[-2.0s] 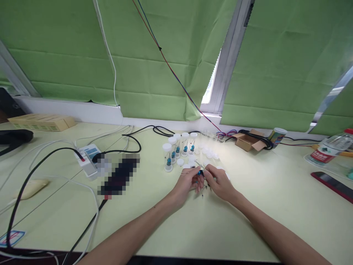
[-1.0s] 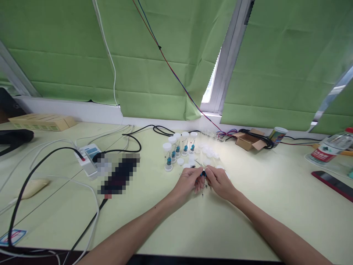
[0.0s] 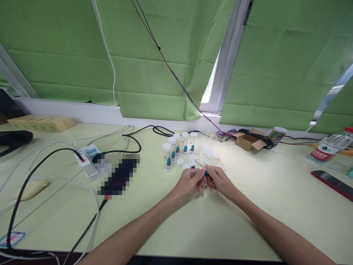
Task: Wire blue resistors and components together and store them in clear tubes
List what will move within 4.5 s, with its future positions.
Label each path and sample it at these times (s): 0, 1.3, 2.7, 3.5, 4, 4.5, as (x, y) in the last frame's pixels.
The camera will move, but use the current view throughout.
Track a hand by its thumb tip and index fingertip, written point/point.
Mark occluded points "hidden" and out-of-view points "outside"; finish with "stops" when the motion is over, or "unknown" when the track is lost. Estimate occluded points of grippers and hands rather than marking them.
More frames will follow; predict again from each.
blue component with wire leads: (206, 174) (200, 167) (198, 168) (204, 170) (207, 164) (212, 163)
left hand: (207, 168)/(205, 185) (204, 166)/(202, 169) (200, 167)/(199, 169) (205, 171)/(208, 174) (198, 165)/(200, 165) (205, 149)/(206, 142)
right hand: (206, 166)/(208, 182) (206, 163)/(210, 178) (211, 160)/(209, 163) (210, 161)/(207, 166) (215, 157)/(215, 163) (217, 158)/(216, 163)

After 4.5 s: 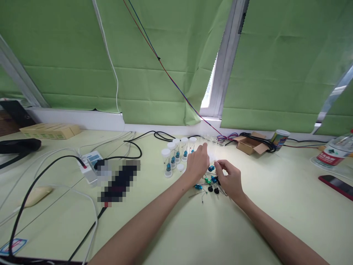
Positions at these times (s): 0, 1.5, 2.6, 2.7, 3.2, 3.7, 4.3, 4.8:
left hand: (204, 154)/(206, 146) (208, 142)/(208, 142) (192, 178)/(189, 170) (192, 178)/(188, 169) (194, 179)/(191, 167) (197, 180)/(196, 172) (199, 179)/(196, 170) (195, 178)/(195, 165)
right hand: (216, 164)/(216, 168) (215, 165)/(215, 169) (214, 165)/(214, 170) (214, 165)/(214, 170) (212, 167)/(212, 171) (212, 167)/(211, 171) (215, 163)/(214, 168) (223, 156)/(222, 164)

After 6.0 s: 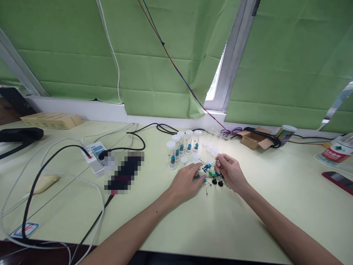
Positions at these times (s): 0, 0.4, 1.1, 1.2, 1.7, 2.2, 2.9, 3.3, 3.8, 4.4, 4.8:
blue component with wire leads: (207, 167) (203, 170) (201, 172) (200, 172) (200, 173) (199, 175) (198, 174) (197, 175) (196, 176) (196, 179) (196, 180)
left hand: (204, 176)/(204, 167) (205, 176)/(204, 168) (205, 176)/(204, 167) (205, 177)/(204, 167) (205, 177)/(204, 167) (205, 177)/(205, 167) (203, 177)/(204, 167) (204, 177)/(204, 168) (204, 177)/(204, 168) (206, 179)/(207, 170) (206, 181)/(208, 173)
right hand: (220, 155)/(218, 161) (216, 159)/(216, 165) (213, 162)/(213, 166) (213, 162)/(213, 166) (211, 162)/(213, 167) (211, 164)/(213, 168) (215, 160)/(216, 167) (213, 161)/(217, 170) (212, 163)/(215, 171) (215, 167)/(208, 166) (215, 169)/(207, 167)

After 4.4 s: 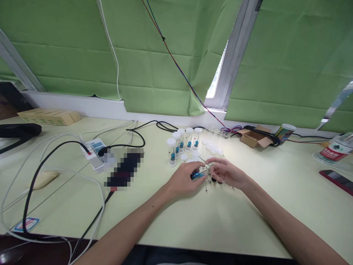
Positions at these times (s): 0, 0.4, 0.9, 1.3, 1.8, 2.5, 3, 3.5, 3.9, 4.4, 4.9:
blue component with wire leads: (196, 176) (196, 177) (196, 177) (197, 178) (196, 177) (191, 171) (191, 167) (191, 168) stops
clear plastic tube: (200, 174) (200, 175) (200, 175) (200, 176) (200, 175) (194, 166) (193, 160) (193, 162) (193, 164) stops
left hand: (206, 177)/(206, 168) (206, 178)/(208, 171) (206, 178)/(209, 172) (207, 179)/(209, 173) (207, 179)/(209, 173) (202, 166)/(200, 162) (199, 161)/(194, 160) (200, 162)/(196, 160) (201, 163)/(196, 161) (201, 165)/(197, 162) (201, 167)/(198, 165)
right hand: (214, 165)/(207, 163) (214, 166)/(207, 165) (213, 170)/(207, 167) (212, 170)/(208, 168) (212, 172)/(209, 169) (216, 156)/(213, 158) (213, 161)/(208, 154) (210, 162)/(205, 158) (210, 162)/(207, 157) (208, 162)/(206, 153) (208, 164)/(206, 153)

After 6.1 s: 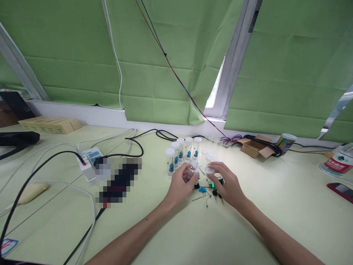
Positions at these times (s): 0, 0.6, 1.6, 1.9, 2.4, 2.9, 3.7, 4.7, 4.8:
white tube cap: (210, 170) hidden hidden (230, 178) stops
right hand: (212, 174)/(208, 170) (206, 178)/(205, 166) (201, 171)/(203, 169) (204, 171)/(201, 170) (205, 171)/(202, 170) (207, 171)/(203, 170) (206, 172)/(202, 168) (209, 170)/(203, 168) (209, 170)/(203, 169)

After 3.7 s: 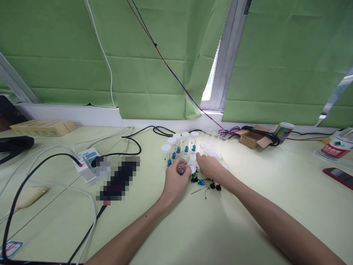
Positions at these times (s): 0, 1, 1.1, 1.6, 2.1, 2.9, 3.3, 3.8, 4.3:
left hand: (190, 167)/(187, 167) (191, 167)/(189, 168) (191, 167)/(188, 168) (191, 167)/(188, 168) (193, 168)/(190, 170) (196, 171)/(193, 173) (196, 171)/(193, 172) (192, 164)/(188, 167) (192, 163)/(188, 166)
right hand: (203, 165)/(200, 162) (207, 163)/(201, 162) (207, 163)/(201, 163) (205, 157)/(200, 155) (202, 154)/(195, 157) (198, 157)/(195, 159) (196, 155)/(194, 158) (198, 171)/(191, 161) (195, 171)/(194, 170)

